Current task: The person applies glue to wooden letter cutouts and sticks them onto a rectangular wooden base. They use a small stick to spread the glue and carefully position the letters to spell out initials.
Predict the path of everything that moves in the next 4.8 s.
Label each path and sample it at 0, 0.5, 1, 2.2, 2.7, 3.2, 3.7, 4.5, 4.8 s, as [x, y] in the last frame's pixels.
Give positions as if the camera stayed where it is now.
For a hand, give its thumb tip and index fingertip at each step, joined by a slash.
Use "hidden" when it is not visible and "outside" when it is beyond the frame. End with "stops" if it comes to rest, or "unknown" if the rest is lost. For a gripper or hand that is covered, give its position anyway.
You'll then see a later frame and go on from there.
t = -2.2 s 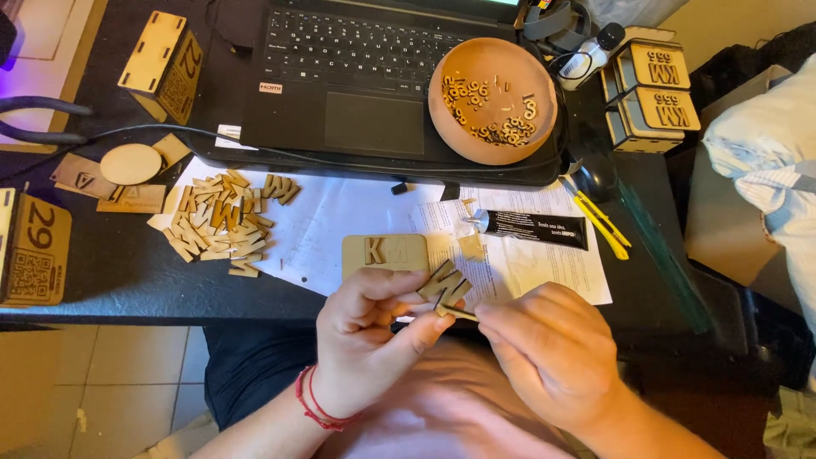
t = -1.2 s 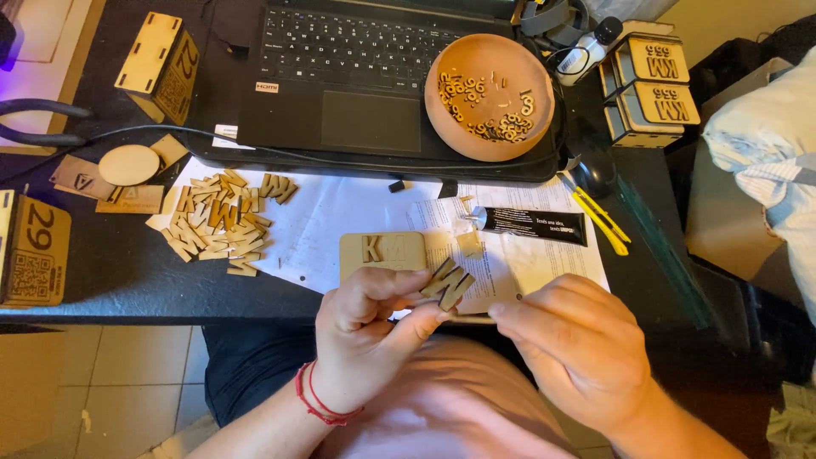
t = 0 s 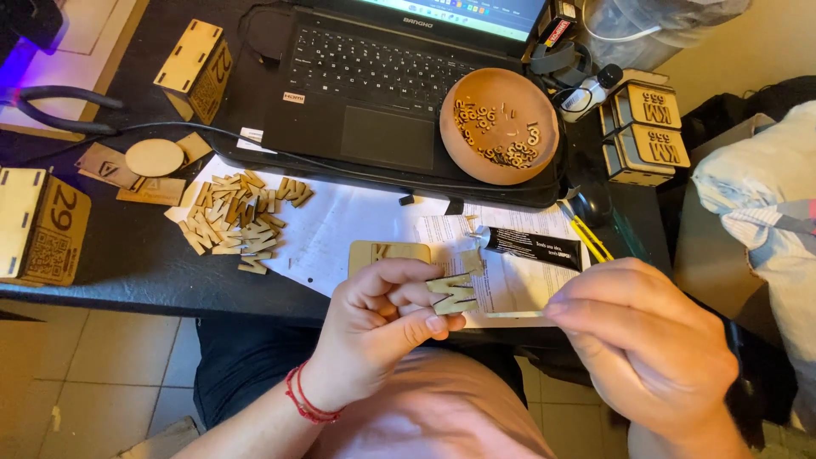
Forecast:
wooden letter M cutout: [453, 295] [449, 292] [455, 291] [462, 298] [462, 299] [386, 273] [395, 264] [407, 252] [411, 241]
thin wooden stick: [516, 315] [518, 328] [494, 320] [481, 334] [559, 330] [478, 273] [484, 277] [488, 277] [450, 292]
left hand: [441, 327]/[436, 276] [438, 317]/[438, 270] [445, 324]/[437, 273] [449, 325]/[435, 295] [449, 328]/[437, 287] [381, 287]/[380, 265] [416, 251]/[383, 245] [398, 240]/[389, 236] [392, 242]/[405, 220]
right hand: [560, 317]/[553, 310] [556, 331]/[550, 318] [523, 330]/[526, 318] [511, 352]/[504, 335] [587, 348]/[568, 329] [496, 289]/[488, 281] [503, 292]/[494, 287] [500, 283]/[487, 269] [467, 283]/[448, 284]

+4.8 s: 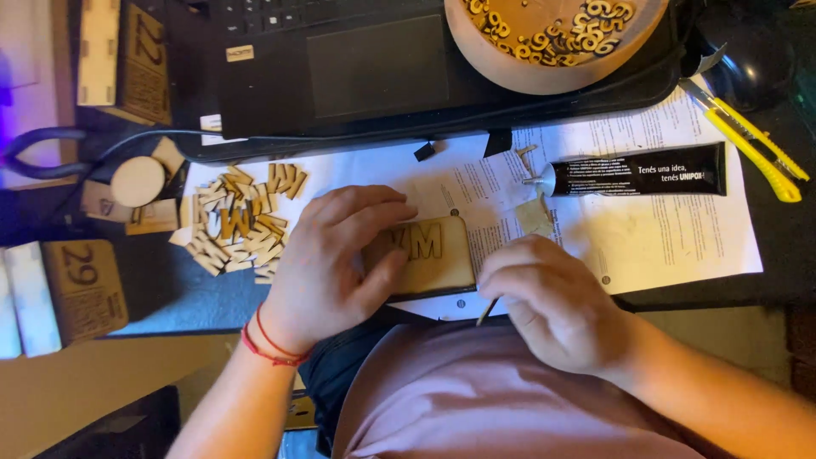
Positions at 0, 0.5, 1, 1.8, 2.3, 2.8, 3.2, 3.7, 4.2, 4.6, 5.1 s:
wooden letter M cutout: [425, 241] [415, 234] [409, 229] [414, 227] [412, 225] [409, 220] [408, 221] [412, 220] [406, 212] stops
thin wooden stick: [488, 309] [454, 296] [456, 295] [450, 287] [451, 287] [449, 289] [449, 290] [461, 312] [440, 286] [442, 284] [480, 308]
left hand: [399, 249]/[412, 213] [402, 247]/[403, 220] [392, 241]/[396, 218] [401, 236]/[404, 225] [385, 229]/[401, 221] [381, 228]/[402, 231] [381, 229]/[402, 231] [384, 242]/[407, 243] [381, 233]/[406, 244] [384, 233]/[408, 241] [348, 231]/[354, 226]
right hand: [511, 297]/[486, 294] [469, 293]/[458, 275] [468, 290]/[461, 275] [459, 274]/[454, 267] [463, 274]/[456, 266] [465, 262]/[461, 274] [463, 268]/[461, 276] [459, 296]/[458, 291] [447, 266]/[445, 272] [453, 264]/[448, 270] [479, 293]/[475, 291]

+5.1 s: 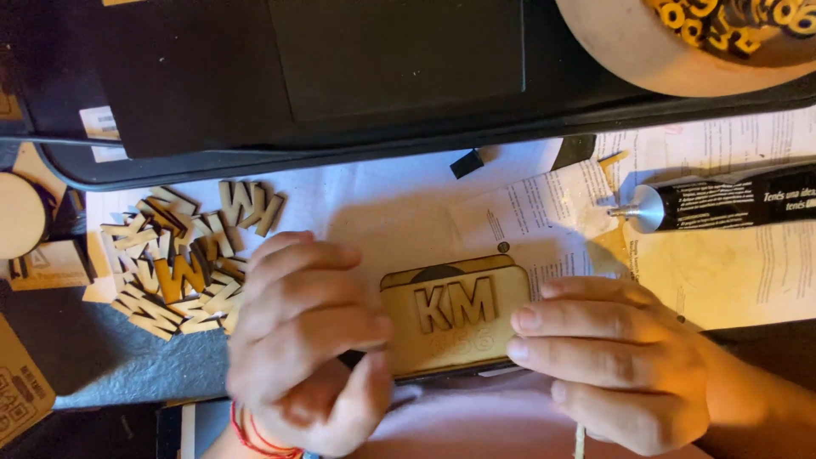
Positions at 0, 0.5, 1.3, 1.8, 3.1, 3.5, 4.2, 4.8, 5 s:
thin wooden stick: [580, 440] [526, 409] [495, 375] [522, 421] hidden hidden hidden outside outside
left hand: [385, 353]/[389, 328] [429, 310]/[428, 300] [435, 357]/[467, 335] [412, 399]/[446, 375] outside/[389, 438] outside outside [341, 422]/[357, 403] [342, 434]/[352, 410]
right hand: [579, 420]/[561, 398] [531, 386]/[524, 368] [510, 362]/[491, 339] [541, 394]/[522, 381] [794, 265]/[752, 228] [796, 250]/[785, 246] [663, 219]/[655, 213] outside outside

